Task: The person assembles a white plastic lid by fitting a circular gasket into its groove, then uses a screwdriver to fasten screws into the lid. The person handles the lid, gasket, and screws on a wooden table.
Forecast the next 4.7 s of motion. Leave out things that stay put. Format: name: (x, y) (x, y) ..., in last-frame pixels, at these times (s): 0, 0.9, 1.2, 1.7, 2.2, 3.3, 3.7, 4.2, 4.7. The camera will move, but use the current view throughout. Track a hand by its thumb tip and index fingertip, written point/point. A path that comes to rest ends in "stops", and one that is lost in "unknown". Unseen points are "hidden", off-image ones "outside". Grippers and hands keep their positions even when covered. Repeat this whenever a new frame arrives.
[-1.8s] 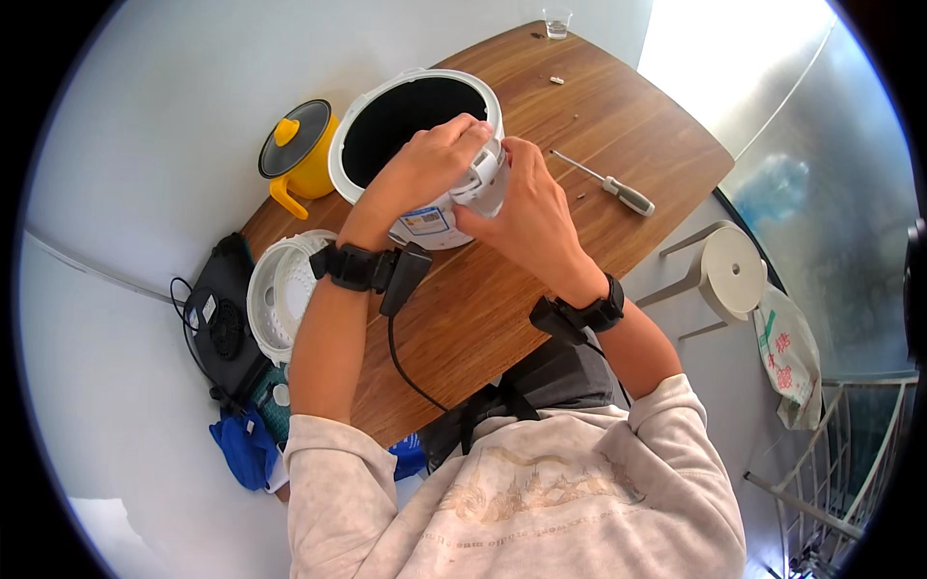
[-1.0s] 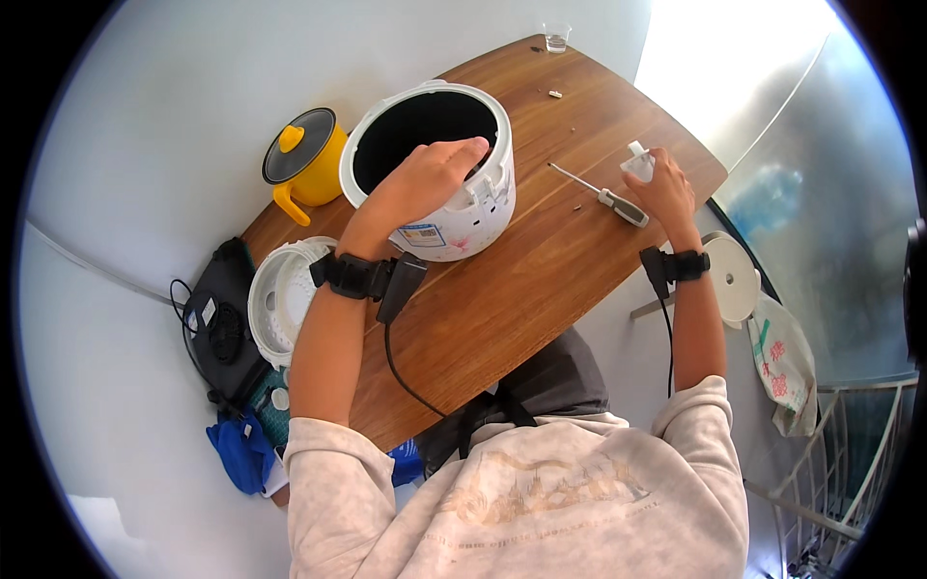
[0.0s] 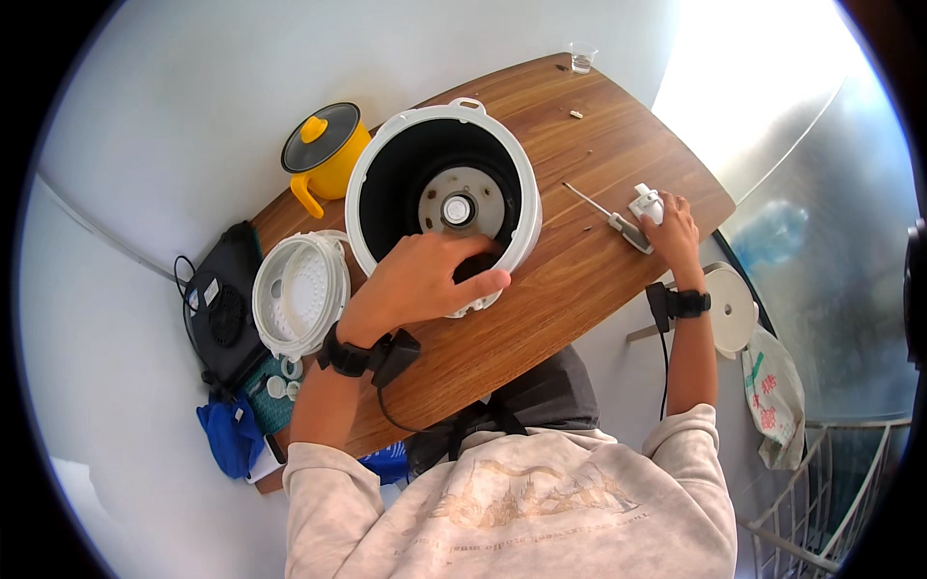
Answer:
white rice cooker body: (445, 207) (461, 232) (465, 259) (463, 253) (443, 243) (450, 135) (444, 106) stops
left hand: (501, 275)/(484, 258) (416, 346)/(427, 308) (425, 371)/(438, 350) (426, 352)/(435, 345) (417, 346)/(440, 329) (487, 162)/(484, 124) (490, 118)/(483, 95) (308, 267)/(305, 248) (303, 368)/(284, 343)
right hand: (645, 216)/(661, 192) (564, 248)/(544, 236) (558, 301)/(556, 268) (557, 300)/(562, 246) (534, 290)/(535, 242) (519, 300)/(511, 265) (526, 321)/(518, 294) (530, 321)/(520, 303) (441, 326)/(430, 301)

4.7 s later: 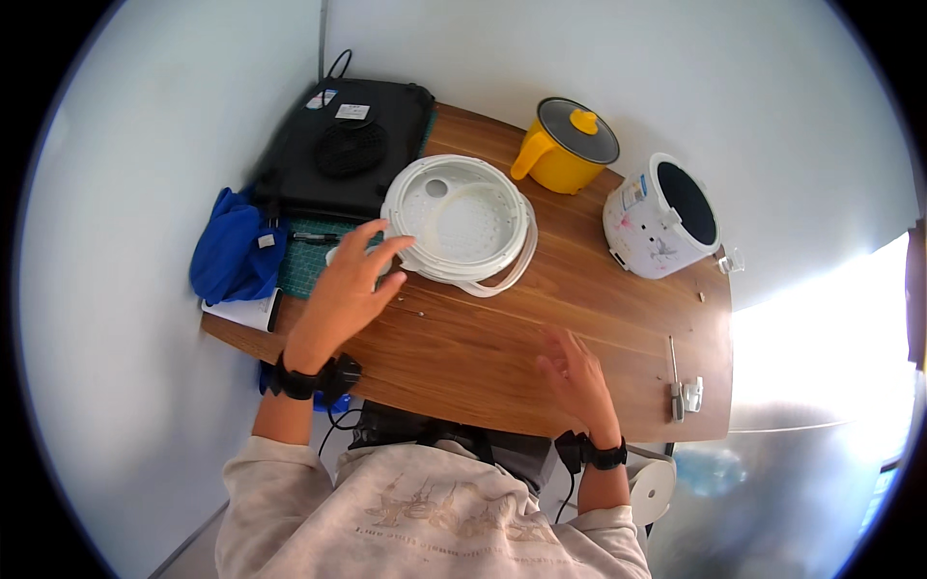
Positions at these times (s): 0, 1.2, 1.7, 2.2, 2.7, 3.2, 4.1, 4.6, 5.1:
white plastic lid ring: (455, 219) (482, 226) (554, 335) stops
translucent circular gasket: (479, 240) (479, 240) (479, 240) (479, 240) (498, 226) (551, 296) (559, 391) (551, 392) (558, 365)
left hand: (398, 276)/(409, 239) (444, 306)/(455, 290) (519, 393)/(529, 383) (476, 311)/(499, 289) (470, 266)/(485, 248) (558, 252)/(554, 248) (567, 443)/(586, 424) (509, 383)/(494, 364) (525, 344)/(525, 320)
right hand: (542, 358)/(548, 332) (536, 288)/(540, 267) (591, 386)/(593, 370) (595, 387)/(599, 360) (600, 388)/(609, 363) (593, 390)/(601, 364) (603, 378)/(602, 374) (597, 384)/(603, 381) (601, 352)/(597, 356)

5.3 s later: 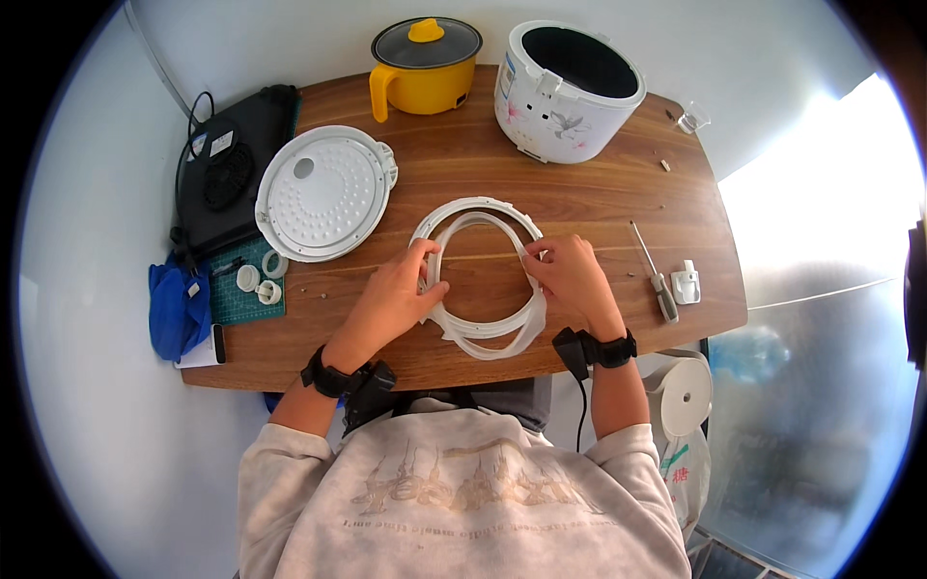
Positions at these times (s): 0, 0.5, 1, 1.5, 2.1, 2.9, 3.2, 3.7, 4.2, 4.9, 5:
white plastic lid ring: (477, 266) (484, 260) (483, 259) (484, 256) (483, 256) (481, 259) (485, 269) (492, 278) (492, 284) (498, 316) (497, 317)
translucent circular gasket: (487, 285) (486, 267) (485, 266) (485, 259) (484, 255) (483, 257) (487, 267) (493, 276) (492, 282) (497, 315) (496, 316)
left hand: (444, 288)/(436, 254) (436, 269)/(435, 232) (437, 261)/(440, 229) (435, 245)/(431, 223) (426, 236)/(423, 222) (438, 218)/(423, 220) (436, 237)/(420, 250) (478, 231)/(473, 222) (487, 227)/(494, 216) (460, 270)/(443, 266) (458, 270)/(440, 269)
right hand: (529, 260)/(528, 262) (533, 244)/(535, 231) (536, 244)/(539, 231) (532, 244)/(538, 231) (534, 239)/(539, 225) (532, 241)/(543, 227) (538, 267)/(554, 247) (552, 269)/(571, 267) (549, 299)/(556, 305) (563, 300)/(585, 299) (559, 319)/(580, 318)

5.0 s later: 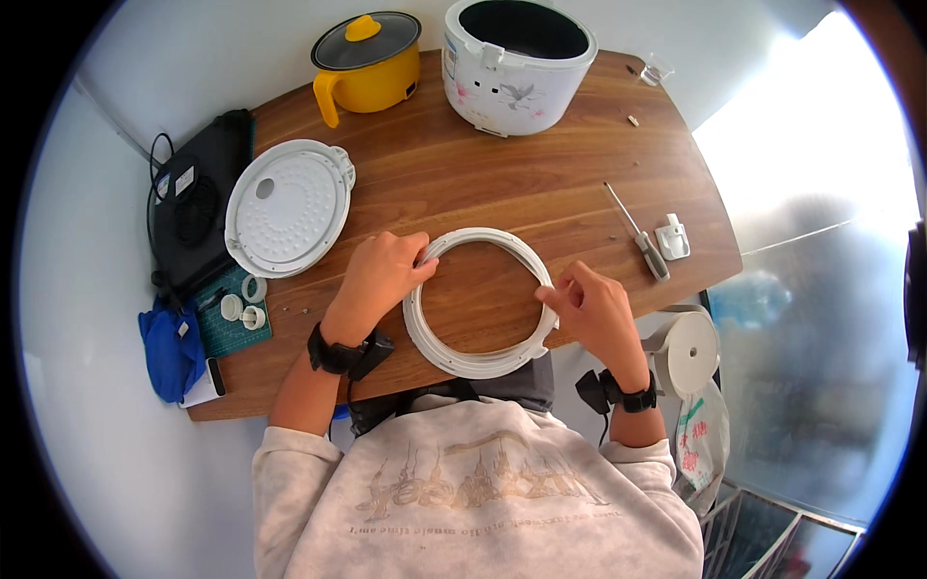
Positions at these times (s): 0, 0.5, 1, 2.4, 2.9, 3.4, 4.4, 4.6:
left hand: (432, 261)/(414, 263) (426, 272)/(410, 278) (426, 289)/(410, 299) (429, 290)/(415, 304) (435, 298)/(422, 317) (438, 307)/(428, 325) stops
right hand: (543, 295)/(565, 290) (541, 279)/(546, 284) (534, 276)/(546, 279) (543, 271)/(555, 271) (546, 289)/(566, 283) (549, 284)/(555, 287) (554, 280)/(569, 278) (557, 287)/(568, 280)

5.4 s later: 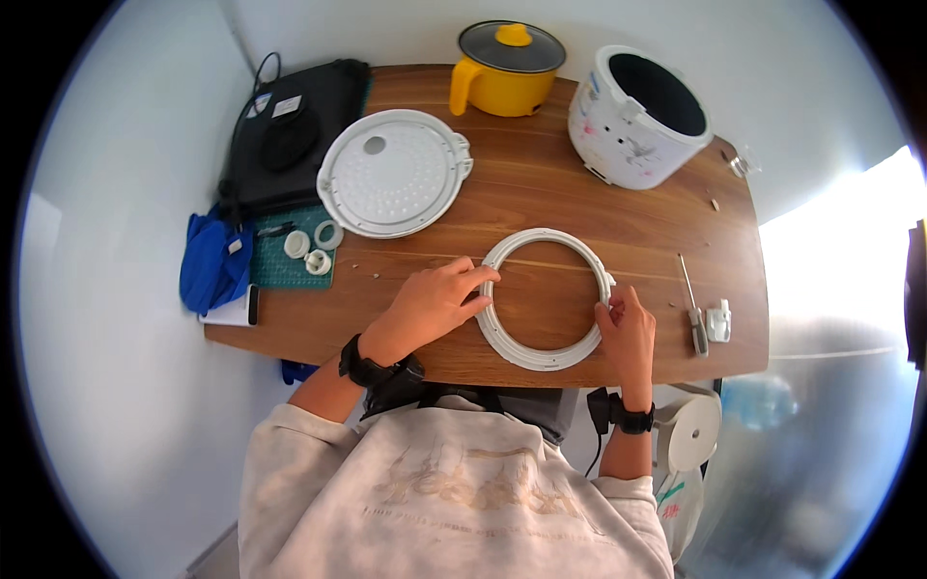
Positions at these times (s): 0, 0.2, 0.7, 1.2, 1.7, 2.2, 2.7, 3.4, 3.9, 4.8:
dimpled metal inner lid plate: (391, 172) (391, 172) (391, 172) (395, 175) (390, 165) (491, 233) (535, 302) (547, 294) stops
left hand: (486, 303)/(490, 284) (436, 286)/(435, 272) (378, 197)/(375, 179) (390, 197)/(373, 158) (380, 178)/(365, 147) (465, 232)/(460, 191) (493, 303)/(531, 282) (487, 284)/(487, 257) (483, 286)/(486, 254) (482, 315)/(487, 280)
right hand: (601, 306)/(613, 305) (599, 304)/(612, 307) (599, 301)/(612, 305) (597, 304)/(612, 305) (595, 306)/(611, 305) (604, 309)/(585, 310) (596, 330)/(587, 305) (595, 313)/(607, 293) (589, 302)/(604, 279) (591, 315)/(604, 289)

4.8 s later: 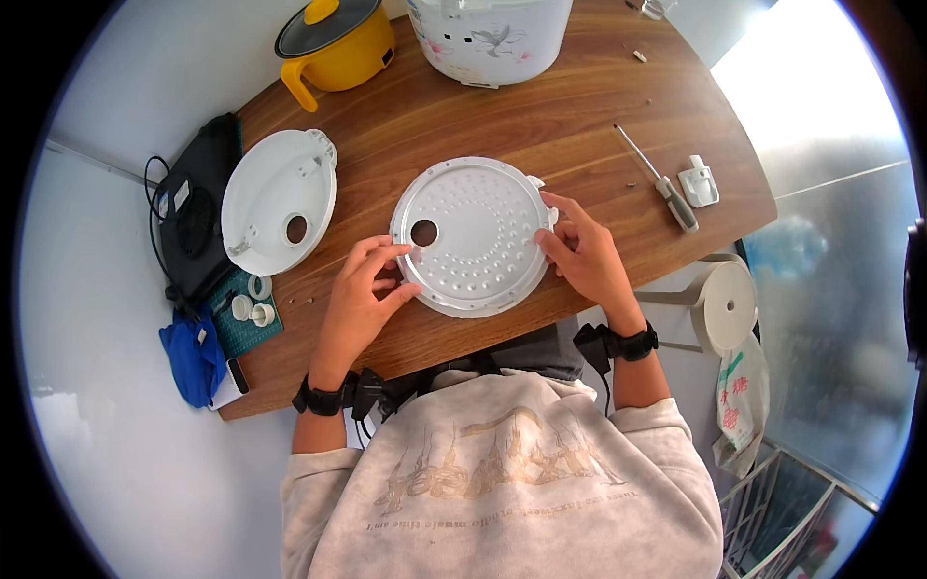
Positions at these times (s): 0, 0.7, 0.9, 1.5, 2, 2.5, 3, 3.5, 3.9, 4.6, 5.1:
white plastic lid ring: (475, 240) (467, 235) (463, 236) (460, 233) (463, 231) (461, 233) (451, 253) stops
dimpled metal inner lid plate: (472, 233) (464, 228) (457, 229) (458, 227) (461, 226) (459, 226) (449, 247) stops
left hand: (419, 289)/(409, 252) (406, 278)/(388, 239) (415, 286)/(387, 235) (415, 292)/(393, 243) (397, 267)/(392, 241) (393, 262)/(379, 230) (379, 262)/(367, 229) (383, 262)/(370, 231) (382, 272)/(364, 233) (387, 292)/(368, 248) (383, 284)/(365, 242)
right hand: (538, 236)/(543, 201) (535, 256)/(541, 256) (517, 274)/(529, 277) (524, 250)/(530, 213) (518, 262)/(517, 253) (527, 245)/(532, 216) (546, 368)/(509, 327) (632, 573)/outside (648, 495)/(633, 521) (530, 263)/(522, 223) (528, 275)/(525, 237)

